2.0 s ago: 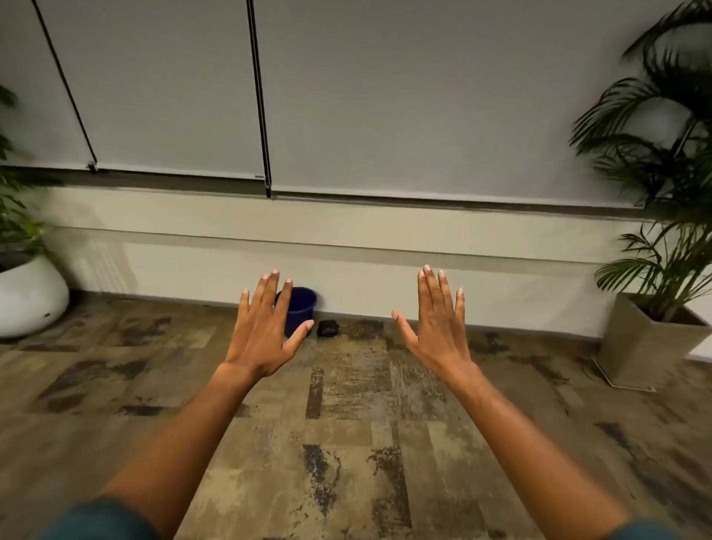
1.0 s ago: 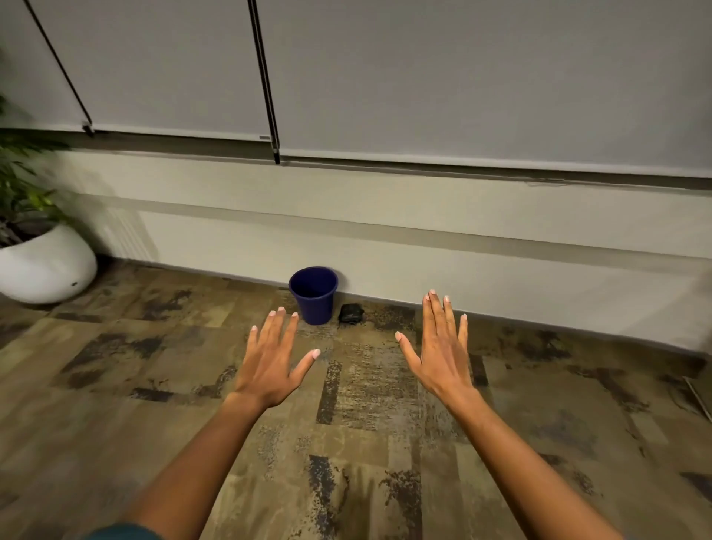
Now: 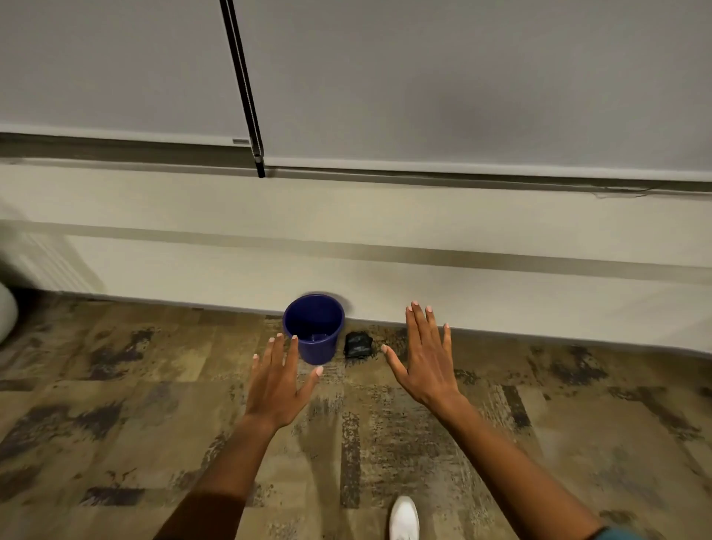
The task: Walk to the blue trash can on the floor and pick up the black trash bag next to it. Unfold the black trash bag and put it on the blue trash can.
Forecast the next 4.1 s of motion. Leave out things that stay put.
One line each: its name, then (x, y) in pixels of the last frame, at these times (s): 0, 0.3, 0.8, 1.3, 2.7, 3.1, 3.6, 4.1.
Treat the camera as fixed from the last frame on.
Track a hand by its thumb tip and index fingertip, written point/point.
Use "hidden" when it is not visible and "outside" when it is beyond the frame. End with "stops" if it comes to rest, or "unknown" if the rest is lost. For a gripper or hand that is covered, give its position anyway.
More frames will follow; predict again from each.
black trash bag: (358, 345) (358, 345) (358, 345) (358, 345) (364, 343) (363, 344) (354, 325) (329, 319)
left hand: (319, 368)/(293, 336) (317, 327)/(295, 306) (317, 285)/(296, 279) (296, 287)/(282, 284) (326, 375)/(322, 377) (325, 375)/(321, 378) (317, 357)/(313, 361) (315, 339)/(302, 338)
right hand: (385, 346)/(411, 306) (369, 307)/(388, 277) (353, 281)/(364, 258) (338, 278)/(346, 261) (358, 350)/(358, 347) (365, 349)/(366, 347) (358, 323)/(357, 320) (332, 312)/(334, 307)

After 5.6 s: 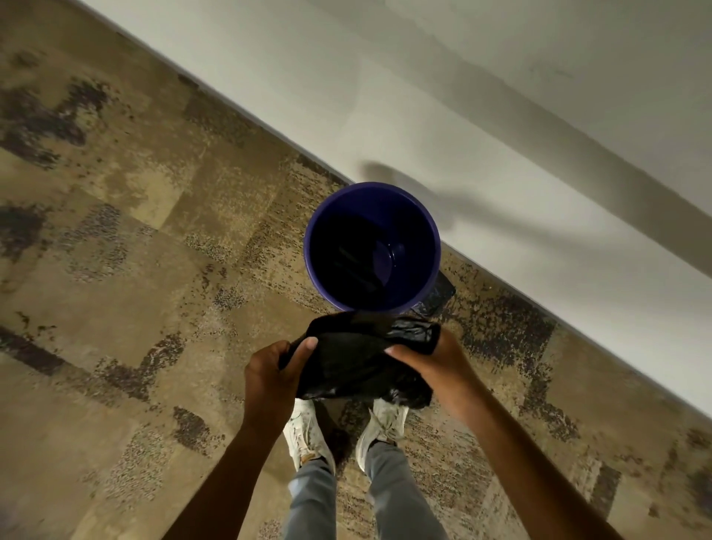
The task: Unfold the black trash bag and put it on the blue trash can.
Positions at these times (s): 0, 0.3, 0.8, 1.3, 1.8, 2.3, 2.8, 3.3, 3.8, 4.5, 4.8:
black trash bag: (362, 359) (379, 330) (391, 357) (358, 312) (322, 333) (350, 325) (381, 315) (378, 332) (346, 321) (342, 317) (338, 323)
left hand: (313, 338)/(303, 366) (288, 348)/(284, 366) (258, 357)/(240, 395) (244, 356)/(254, 386) (302, 353)/(293, 390) (334, 356)/(327, 354) (300, 330)/(304, 331) (308, 323)/(314, 320) (315, 321)/(319, 318) (356, 350)/(350, 335) (337, 339)/(337, 333)
right hand: (385, 353)/(392, 332) (447, 306)/(461, 289) (514, 318)/(527, 309) (477, 228)/(484, 212) (365, 297)/(376, 274) (371, 317)/(384, 295) (459, 319)/(465, 307) (500, 372)/(523, 341) (357, 356)/(358, 322) (348, 341)/(355, 339) (351, 336)/(355, 334)

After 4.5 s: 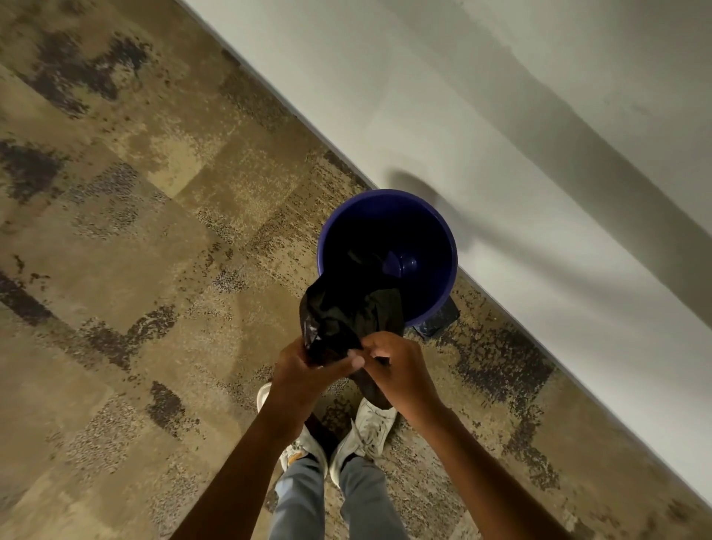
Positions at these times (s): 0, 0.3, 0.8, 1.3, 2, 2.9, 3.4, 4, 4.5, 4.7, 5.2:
black trash bag: (350, 323) (345, 328) (368, 314) (381, 286) (380, 234) (389, 261) (386, 254) stops
left hand: (361, 361)/(356, 344) (341, 346)/(342, 339) (311, 314)/(316, 306) (329, 251)/(330, 256) (332, 191)/(330, 203) (324, 242)/(325, 247) (313, 273)/(311, 264) (333, 286)/(325, 291) (319, 303)/(315, 303) (320, 305)/(319, 302) (313, 295)/(313, 289)
right hand: (352, 350)/(359, 348) (356, 345)/(359, 343) (437, 284)/(433, 282) (448, 231)/(439, 232) (440, 182)/(444, 201) (453, 243)/(455, 258) (459, 280)/(461, 280) (441, 285)/(443, 289) (449, 314)/(446, 311) (445, 312)/(440, 311) (444, 305)/(440, 305)

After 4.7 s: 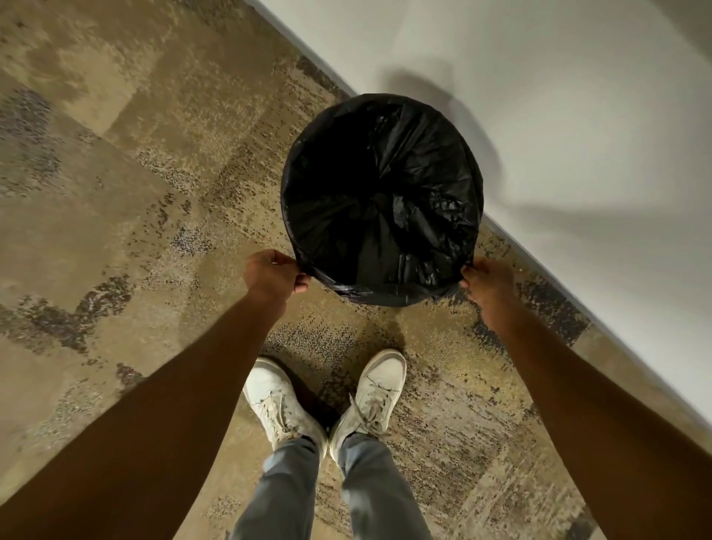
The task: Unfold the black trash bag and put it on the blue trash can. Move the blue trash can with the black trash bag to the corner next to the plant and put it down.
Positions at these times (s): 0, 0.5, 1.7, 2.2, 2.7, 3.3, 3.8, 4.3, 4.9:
blue trash can: (382, 200) (382, 200) (382, 200) (382, 200) (382, 200) (382, 200) (382, 200) (384, 199) (281, 266)
black trash bag: (382, 200) (382, 194) (382, 189) (388, 188) (385, 193) (388, 196) (378, 195) (383, 199) (278, 267)
left hand: (295, 270)/(293, 267) (286, 255)/(286, 248) (364, 198)/(339, 184) (364, 213)/(333, 187) (398, 282)/(378, 267) (385, 310)/(377, 283) (311, 231)/(282, 209) (313, 251)/(303, 252) (181, 364)/(167, 370)
right hand: (464, 269)/(459, 269) (462, 260)/(457, 260) (358, 202)/(369, 182) (397, 189)/(396, 199) (366, 200)/(354, 197) (364, 188)/(363, 187) (448, 197)/(452, 177) (436, 252)/(443, 245) (391, 292)/(388, 281)

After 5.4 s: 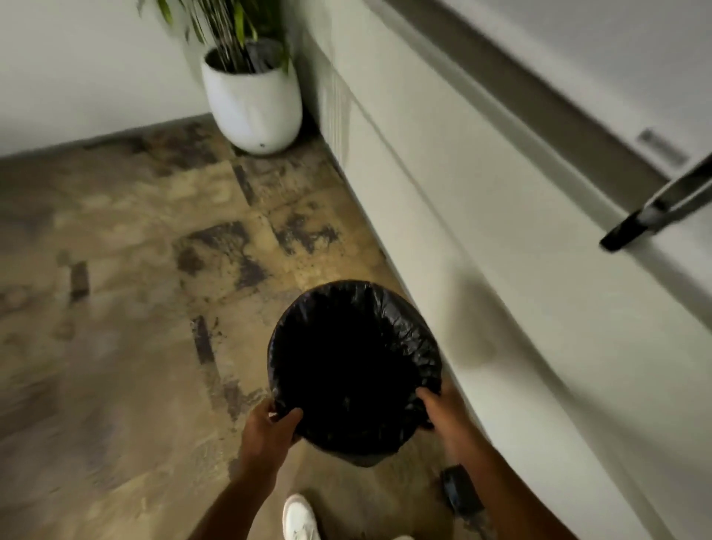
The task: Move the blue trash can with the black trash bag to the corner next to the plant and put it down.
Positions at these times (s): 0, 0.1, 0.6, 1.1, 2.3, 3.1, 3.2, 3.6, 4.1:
blue trash can: (355, 371) (344, 361) (301, 318) (271, 264) (264, 103) (263, 82) (266, 87) (280, 119) (291, 140)
black trash bag: (355, 369) (343, 357) (297, 308) (267, 254) (261, 94) (261, 75) (265, 81) (278, 114) (291, 137)
left hand: (298, 412)/(294, 406) (281, 402)/(276, 403) (208, 336)/(208, 343) (189, 277)/(189, 280) (220, 97)/(221, 100) (228, 79)/(227, 86) (233, 83)/(231, 90) (253, 118)/(251, 120) (269, 148)/(267, 148)
right hand: (419, 389)/(420, 381) (413, 380)/(410, 373) (374, 329)/(376, 328) (336, 266)/(337, 268) (296, 94)/(302, 102) (288, 76)/(290, 81) (290, 81)/(294, 86) (301, 117)/(306, 122) (308, 143)/(311, 145)

